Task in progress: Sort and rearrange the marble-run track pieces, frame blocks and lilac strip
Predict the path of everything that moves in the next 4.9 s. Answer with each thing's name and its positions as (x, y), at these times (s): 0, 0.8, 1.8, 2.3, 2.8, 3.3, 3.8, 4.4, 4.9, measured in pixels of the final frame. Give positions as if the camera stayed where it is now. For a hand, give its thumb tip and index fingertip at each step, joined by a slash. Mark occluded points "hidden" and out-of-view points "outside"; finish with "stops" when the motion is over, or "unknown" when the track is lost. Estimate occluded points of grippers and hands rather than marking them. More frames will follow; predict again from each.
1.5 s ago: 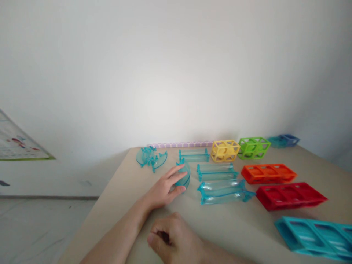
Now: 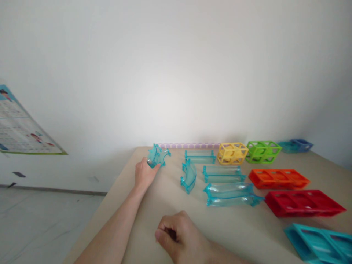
clear teal curved track piece: (161, 155) (165, 157) (168, 203) (167, 194) (160, 181) (168, 203) (170, 200) (171, 195) (171, 198)
clear teal curved track piece: (155, 155) (181, 185) (183, 214) (180, 209) (191, 219) (179, 208) (183, 203) (189, 198) (186, 202)
left hand: (159, 163)/(152, 164) (167, 177)/(163, 173) (171, 205)/(171, 215) (170, 199)/(169, 196) (165, 174)/(171, 178) (175, 201)/(182, 181) (176, 196)/(179, 178) (178, 186)/(181, 172) (179, 188)/(183, 177)
right hand: (158, 233)/(162, 248) (177, 199)/(185, 175) (185, 192)/(172, 211) (175, 199)/(175, 202) (186, 215)/(179, 211) (180, 209)/(167, 207) (186, 202)/(174, 202) (187, 194)/(179, 199) (189, 199)/(180, 194)

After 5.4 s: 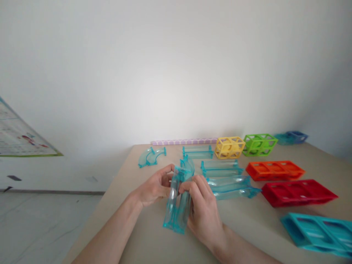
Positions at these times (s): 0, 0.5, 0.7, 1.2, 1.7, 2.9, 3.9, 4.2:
clear teal curved track piece: (173, 202) (173, 194) (156, 166) (161, 157) (168, 167) (167, 171) stops
clear teal curved track piece: (182, 205) (180, 196) hidden hidden hidden hidden hidden hidden
clear teal curved track piece: (150, 156) (150, 156) (150, 156) (150, 156) (150, 156) (149, 155) (165, 159) (193, 178)
left hand: (179, 196)/(179, 178) (173, 181)/(174, 172) (155, 159)/(154, 156) (161, 161)/(156, 153) (155, 178)/(166, 172) (155, 162)/(148, 163) (165, 167)/(166, 163) (182, 193)/(188, 185)
right hand: (189, 197)/(181, 196) (189, 195)/(182, 187) (182, 205)/(173, 192) (178, 216)/(163, 207) (175, 221)/(159, 212) (174, 223)/(158, 217) (179, 195)/(184, 176) (188, 180)/(192, 178)

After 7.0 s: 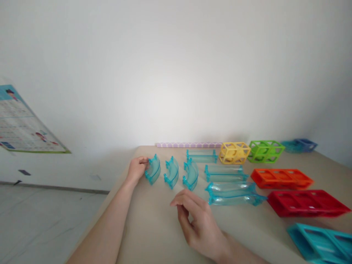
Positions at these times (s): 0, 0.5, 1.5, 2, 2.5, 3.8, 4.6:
lilac twist puzzle strip: (189, 145) (189, 145) (189, 145) (191, 146) (191, 119) (186, 199) (189, 207)
left hand: (150, 162)/(150, 161) (159, 168)/(158, 156) (170, 145)/(170, 139) (190, 146)/(188, 142) (178, 125)/(180, 121) (179, 173)/(182, 183) (184, 178)/(183, 181)
right hand: (181, 210)/(172, 209) (177, 218)/(166, 220) (168, 238)/(156, 244) unknown

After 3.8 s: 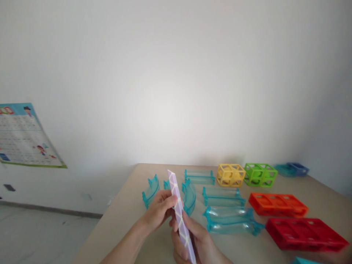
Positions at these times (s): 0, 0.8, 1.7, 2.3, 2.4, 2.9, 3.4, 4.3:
lilac twist puzzle strip: (183, 224) (186, 233) (189, 234) (184, 240) (183, 241) (190, 227) (190, 231) (182, 235)
left hand: (177, 195)/(179, 206) (181, 200)/(180, 204) (179, 200)/(185, 199) (184, 203)/(179, 215) (184, 204)/(184, 209) (177, 212)/(185, 202) (180, 195)/(183, 200) (182, 205)/(174, 216)
right hand: (185, 209)/(173, 228) (183, 207)/(174, 228) (184, 205)/(176, 223) (178, 214)/(178, 241) (177, 215)/(170, 244) (191, 214)/(194, 243) (187, 203)/(178, 223) (173, 220)/(173, 238)

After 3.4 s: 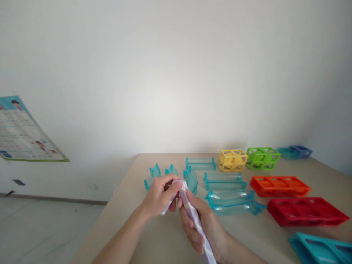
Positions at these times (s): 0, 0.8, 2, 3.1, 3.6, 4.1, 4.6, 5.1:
lilac twist puzzle strip: (193, 215) (184, 219) (186, 221) (187, 216) (189, 208) (188, 213) (187, 225) (181, 223)
left hand: (181, 182)/(184, 186) (184, 191)/(176, 201) (177, 184)/(177, 198) (177, 178)/(180, 193) (176, 177)/(183, 186) (176, 175)/(173, 193) (179, 189)/(170, 199) (181, 195)/(168, 201)
right hand: (188, 189)/(180, 208) (175, 206)/(176, 222) (184, 197)/(171, 218) (187, 191)/(175, 212) (191, 194)/(183, 212) (186, 190)/(178, 212) (176, 199)/(174, 220) (172, 207)/(181, 219)

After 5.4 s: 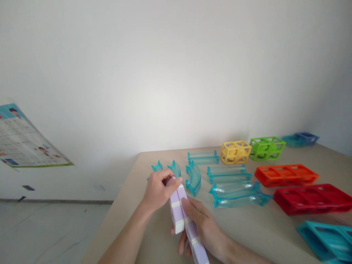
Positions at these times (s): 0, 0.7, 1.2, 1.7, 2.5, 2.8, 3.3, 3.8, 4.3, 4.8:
lilac twist puzzle strip: (185, 216) (185, 206) (179, 209) (187, 203) (189, 192) (190, 191) (187, 190) (190, 192) (185, 238) (162, 253)
left hand: (181, 179)/(173, 187) (175, 171)/(183, 182) (176, 168)/(184, 189) (180, 183)/(185, 188) (186, 183)/(190, 182) (189, 182)/(188, 180) (191, 188)/(188, 184) (192, 194)/(190, 180) (182, 188)/(185, 193) (184, 190)/(184, 198)
right hand: (183, 197)/(172, 205) (183, 198)/(174, 207) (175, 207)/(174, 226) (190, 194)/(185, 217) (192, 189)/(186, 211) (190, 186)/(185, 207) (187, 189)/(186, 209) (191, 187)/(190, 198) (185, 191)/(182, 205) outside

